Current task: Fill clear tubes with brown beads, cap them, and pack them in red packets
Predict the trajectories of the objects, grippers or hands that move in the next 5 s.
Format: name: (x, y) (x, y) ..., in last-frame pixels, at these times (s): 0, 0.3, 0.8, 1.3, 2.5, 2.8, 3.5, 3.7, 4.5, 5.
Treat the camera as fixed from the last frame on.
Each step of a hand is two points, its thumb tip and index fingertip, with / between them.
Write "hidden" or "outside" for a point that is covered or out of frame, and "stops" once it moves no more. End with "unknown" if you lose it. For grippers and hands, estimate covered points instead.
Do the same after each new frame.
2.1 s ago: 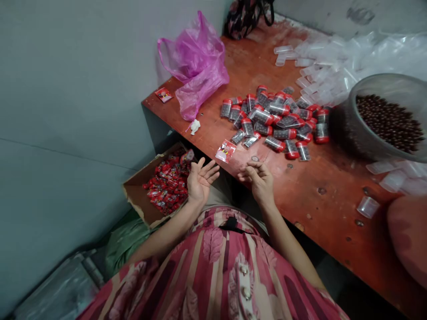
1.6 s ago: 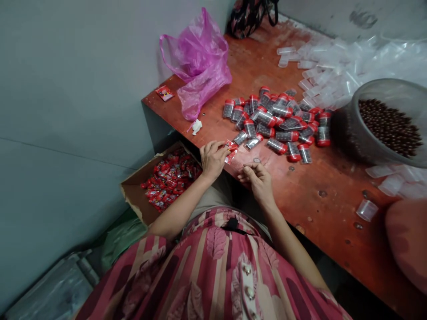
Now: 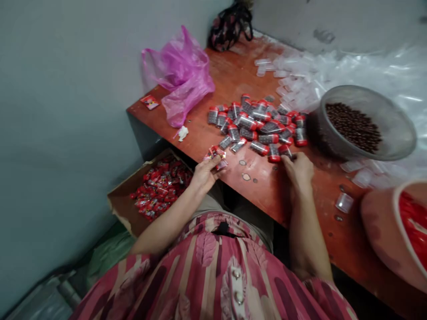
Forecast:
red printed packet: (218, 159) (220, 155) (227, 153) (231, 154) (239, 172) (230, 164) (221, 155) (225, 155) (193, 166) hidden
red-capped tube of beads: (287, 153) (256, 166) (235, 169) (233, 171) (235, 181) (226, 181) (226, 173) (230, 173) (203, 175) hidden
left hand: (221, 155)/(220, 158) (222, 150)/(222, 154) (233, 154)/(230, 160) (237, 161)/(236, 168) (243, 180)/(233, 187) (235, 171)/(231, 178) (230, 159)/(232, 164) (232, 160)/(235, 165) (200, 175)/(207, 174) (220, 164)/(220, 157)
right hand: (285, 154)/(289, 157) (259, 170)/(260, 168) (236, 175)/(239, 175) (234, 175)/(235, 175) (245, 160)/(247, 163) unknown

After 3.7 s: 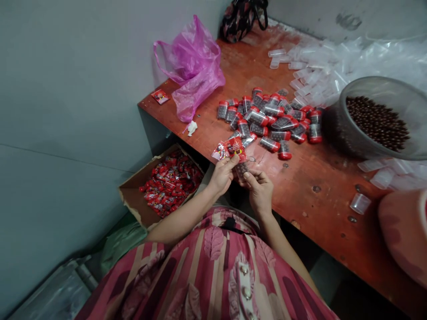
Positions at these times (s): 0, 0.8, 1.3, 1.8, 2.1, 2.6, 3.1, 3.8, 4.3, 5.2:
red printed packet: (236, 149) (204, 160) hidden hidden hidden hidden hidden hidden hidden hidden
red-capped tube of beads: (241, 168) (213, 169) hidden hidden hidden hidden hidden hidden hidden hidden
red printed packet: (221, 151) (221, 151) (224, 151) (239, 154) (235, 163) (221, 157) (230, 150) (239, 151) (238, 152) (218, 159)
red-capped tube of beads: (248, 140) (248, 140) (248, 140) (248, 140) (248, 140) (255, 145) (239, 166) (243, 167) (242, 167) hidden
left hand: (242, 155)/(244, 161) (209, 169)/(216, 169) (228, 160)/(229, 152) (238, 160)/(237, 154) (238, 163)/(231, 172) (221, 152)/(222, 156) (233, 150)/(231, 154) (245, 161)/(243, 162) (245, 161)/(243, 165) (233, 168)/(234, 173)
right hand: (245, 173)/(247, 172) (226, 176)/(232, 174) (239, 166)/(241, 172) (242, 155)/(247, 148) (245, 143)/(248, 150) (249, 149)/(251, 150) (239, 172)/(241, 168) (242, 171)/(245, 169) (242, 171)/(247, 169) (233, 169)/(237, 170)

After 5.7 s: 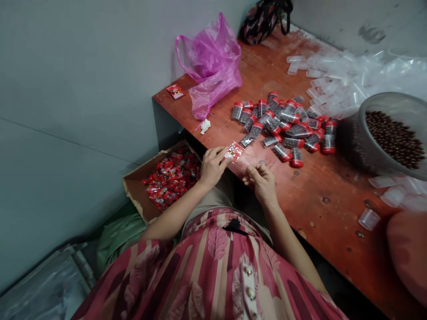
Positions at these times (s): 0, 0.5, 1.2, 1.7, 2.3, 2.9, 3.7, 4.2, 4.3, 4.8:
red printed packet: (234, 152) (237, 153) (250, 153) (244, 156) (248, 156) (256, 153) (255, 153) (257, 154) (256, 155) (254, 160)
red-capped tube of beads: (296, 157) (296, 157) (296, 157) (298, 159) (269, 172) (260, 171) (259, 170) (258, 171) stops
left hand: (231, 160)/(230, 152) (235, 152)/(236, 151) (246, 157)/(244, 151) (255, 163)/(249, 167) (248, 151)/(247, 155) (266, 161)/(258, 162) (265, 163)/(259, 166) (264, 167)/(256, 171) (265, 168)/(256, 175) (261, 170)/(255, 176)
right hand: (247, 167)/(248, 171) (246, 162)/(247, 166) (252, 153)/(256, 147) (301, 162)/(291, 153) (271, 181)/(266, 184) (260, 179)/(256, 179) (258, 177)/(254, 180) (257, 176)/(253, 181) (258, 176)/(252, 181) (253, 178)/(248, 184)

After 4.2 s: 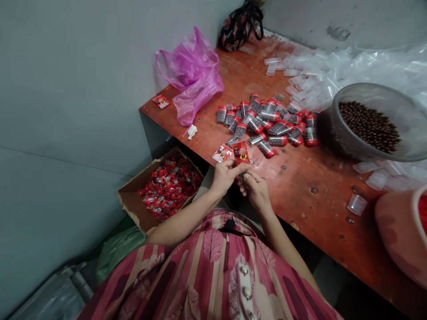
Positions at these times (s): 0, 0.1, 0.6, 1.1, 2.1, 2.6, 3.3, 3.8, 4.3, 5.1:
red printed packet: (241, 153) (240, 154) (239, 159) (237, 156) (191, 159) hidden hidden hidden hidden hidden
red-capped tube of beads: (243, 169) (242, 169) (240, 170) (237, 171) (198, 164) hidden hidden hidden hidden hidden
red printed packet: (223, 154) (223, 154) (223, 154) (223, 154) (223, 154) (223, 151) (232, 162) (228, 158) (233, 156) (239, 151)
red-capped tube of beads: (266, 148) (266, 148) (266, 148) (266, 148) (266, 148) (266, 148) (266, 148) (270, 157) (243, 168) (243, 169)
left hand: (248, 164)/(242, 170) (248, 165)/(242, 173) (245, 167)/(241, 174) (239, 166)/(238, 175) (200, 164)/(211, 164) (222, 155)/(225, 152) (237, 164)/(232, 170) (231, 154)/(231, 160) (233, 151)/(232, 155) (249, 161)/(248, 162)
right hand: (244, 174)/(240, 179) (244, 174)/(240, 179) (240, 176)/(236, 183) (240, 173)/(235, 180) (231, 173)/(234, 172) (238, 169)/(238, 173) (246, 154)/(242, 150) (273, 162)/(275, 157) (243, 175)/(250, 177) (243, 174)/(248, 176)

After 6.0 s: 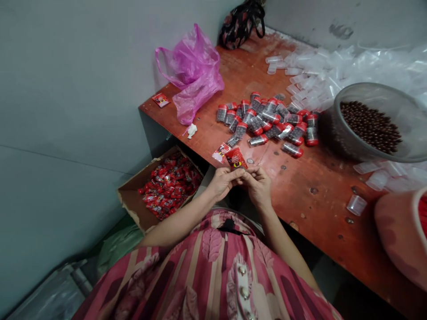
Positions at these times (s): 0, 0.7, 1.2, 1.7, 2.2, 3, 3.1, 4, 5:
red printed packet: (221, 153) (223, 151) (235, 152) (232, 162) (238, 159) (226, 156) (226, 155) (232, 154) (242, 152)
red-capped tube of beads: (292, 149) (292, 149) (292, 149) (292, 149) (275, 158) (277, 154) (277, 153) (243, 168) (246, 169)
left hand: (244, 168)/(242, 173) (222, 156)/(224, 150) (228, 157)/(231, 151) (236, 165)/(231, 167) (244, 161)/(239, 162) (225, 157)/(224, 161) (225, 154)/(225, 158) (233, 150)/(232, 155) (249, 160)/(247, 165)
right hand: (241, 173)/(245, 173) (237, 170)/(238, 173) (235, 153)/(238, 148) (261, 147)/(261, 146) (264, 157)/(265, 149) (271, 153)/(275, 154) (271, 158)/(267, 159) (242, 175)/(245, 169) (246, 172)/(246, 171)

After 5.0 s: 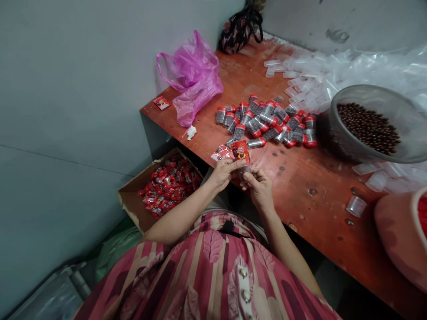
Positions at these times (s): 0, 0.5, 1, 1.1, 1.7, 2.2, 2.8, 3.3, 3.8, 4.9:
red printed packet: (240, 153) (245, 158) (214, 158) (183, 155) hidden hidden hidden hidden hidden hidden
red-capped tube of beads: (244, 170) (235, 168) (225, 166) (194, 161) hidden hidden hidden hidden hidden hidden
red printed packet: (222, 155) (222, 155) (222, 155) (222, 155) (226, 155) (234, 163) (221, 157) (231, 156) (236, 155) (235, 157)
red-capped tube of beads: (256, 142) (256, 142) (256, 142) (256, 142) (256, 142) (256, 142) (252, 155) (238, 171) stops
left hand: (247, 161)/(245, 166) (251, 165)/(246, 172) (220, 168)/(222, 170) (198, 163)/(208, 163) (229, 163)/(231, 159) (236, 166)/(233, 173) (222, 156)/(222, 160) (234, 157)/(233, 162) (242, 164)/(240, 168) (241, 166)/(237, 173)
right hand: (244, 173)/(245, 172) (245, 173)/(250, 171) (237, 172)/(242, 170) (242, 169)/(245, 167) (240, 162)/(241, 160) (245, 151)/(247, 152) (247, 158)/(250, 154) (233, 176)/(239, 172) stops

